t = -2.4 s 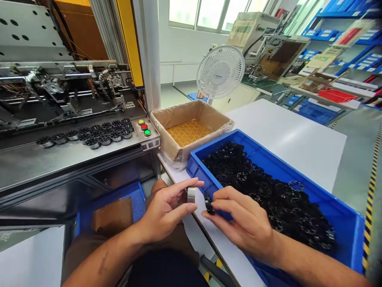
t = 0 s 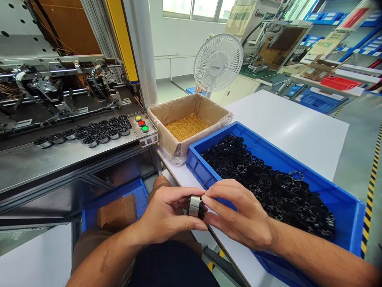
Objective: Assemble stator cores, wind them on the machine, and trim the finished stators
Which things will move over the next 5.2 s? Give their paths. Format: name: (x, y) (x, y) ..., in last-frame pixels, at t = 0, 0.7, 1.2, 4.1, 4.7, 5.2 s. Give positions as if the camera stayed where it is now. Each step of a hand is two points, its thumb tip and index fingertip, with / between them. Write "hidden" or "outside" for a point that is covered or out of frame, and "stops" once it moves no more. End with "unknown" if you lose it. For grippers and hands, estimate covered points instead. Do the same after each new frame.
silver stator core: hidden hidden hidden hidden (199, 111) (161, 167)

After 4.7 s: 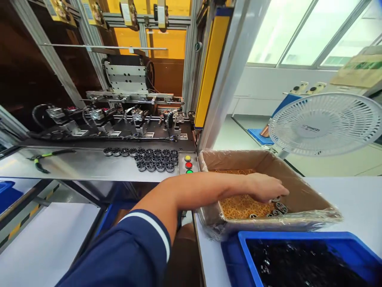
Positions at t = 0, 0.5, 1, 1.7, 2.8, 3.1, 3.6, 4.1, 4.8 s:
silver stator core: (276, 198) (190, 281) outside outside outside outside outside outside outside
left hand: (241, 195)/(243, 206) outside/(202, 272) outside outside outside outside outside outside outside

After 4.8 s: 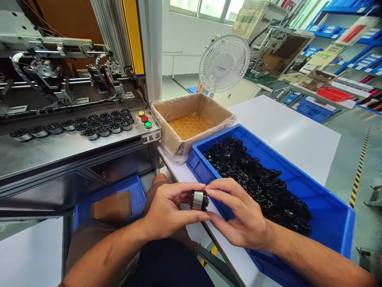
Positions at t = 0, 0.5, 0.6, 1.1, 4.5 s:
silver stator core: (198, 200) (197, 201) (197, 201) (198, 201) (74, 133)
left hand: (209, 224)/(207, 188) (210, 226)/(208, 190) (209, 225)/(208, 190) (209, 227)/(208, 191) (198, 182)/(197, 155)
right hand: (213, 209)/(207, 195) (209, 211)/(205, 195) (209, 210)/(206, 196) (208, 212)/(207, 198) (227, 175)/(232, 163)

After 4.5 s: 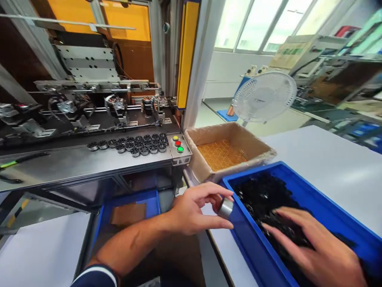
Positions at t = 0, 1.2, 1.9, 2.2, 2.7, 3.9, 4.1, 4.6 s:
silver stator core: (226, 208) (233, 269) (229, 266) (227, 266) (235, 260) (229, 254) (227, 250) (226, 251)
black plastic end cap: hidden (244, 280) (240, 275) (242, 283) (250, 276) (233, 263) (232, 259) (229, 260)
left hand: (233, 233)/(234, 201) outside/(240, 258) outside/(240, 254) outside/(230, 246) outside/(237, 245) (227, 271)/(235, 239) (229, 266)/(239, 240) (236, 273)/(241, 242)
right hand: (266, 230)/(273, 216) (247, 285)/(249, 271) (244, 286)/(246, 273) outside/(247, 275) outside/(253, 272) (238, 273)/(236, 240) (242, 271)/(246, 243) (238, 276)/(236, 262)

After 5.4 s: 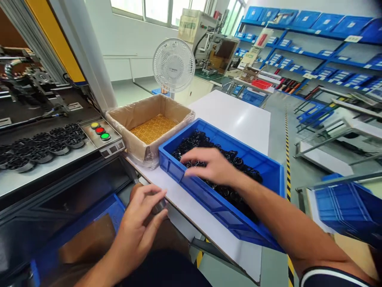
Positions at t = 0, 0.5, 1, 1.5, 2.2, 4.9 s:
silver stator core: (159, 206) (140, 202) (140, 204) (157, 209) (156, 215) hidden
black plastic end cap: hidden hidden (140, 204) (155, 209) (155, 215) hidden
left hand: (161, 212)/(167, 194) (157, 207)/(154, 182) (159, 217)/(155, 188) (175, 227)/(168, 195) (175, 238)/(169, 198) (175, 134)/(175, 134)
right hand: (188, 171)/(184, 162) (212, 153)/(208, 151) (187, 172)/(185, 171) (174, 212)/(170, 211) (173, 218)/(165, 207) unknown

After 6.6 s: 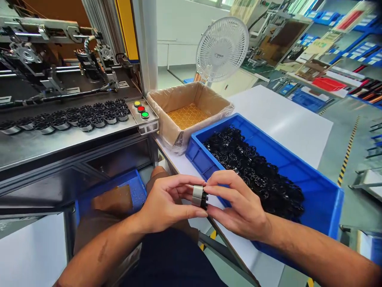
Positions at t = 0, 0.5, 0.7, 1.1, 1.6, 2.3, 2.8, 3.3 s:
silver stator core: (197, 195) (195, 189) (194, 189) (194, 190) (194, 190) (179, 170) (185, 179) (196, 189)
black plastic end cap: (204, 199) (201, 192) (201, 191) (201, 192) (201, 195) (174, 174) (180, 179) (189, 188)
left hand: (207, 219)/(206, 184) (204, 211)/(204, 180) (203, 210)/(202, 179) (203, 212)/(201, 181) (204, 211)/(203, 181) (184, 177)/(183, 167) (190, 190)/(195, 169) (206, 206)/(205, 177)
right hand: (206, 202)/(205, 192) (205, 197)/(203, 185) (205, 197)/(203, 184) (204, 199)/(203, 184) (206, 203)/(202, 189) (226, 154)/(223, 152) (213, 180)/(206, 177) (210, 193)/(203, 183)

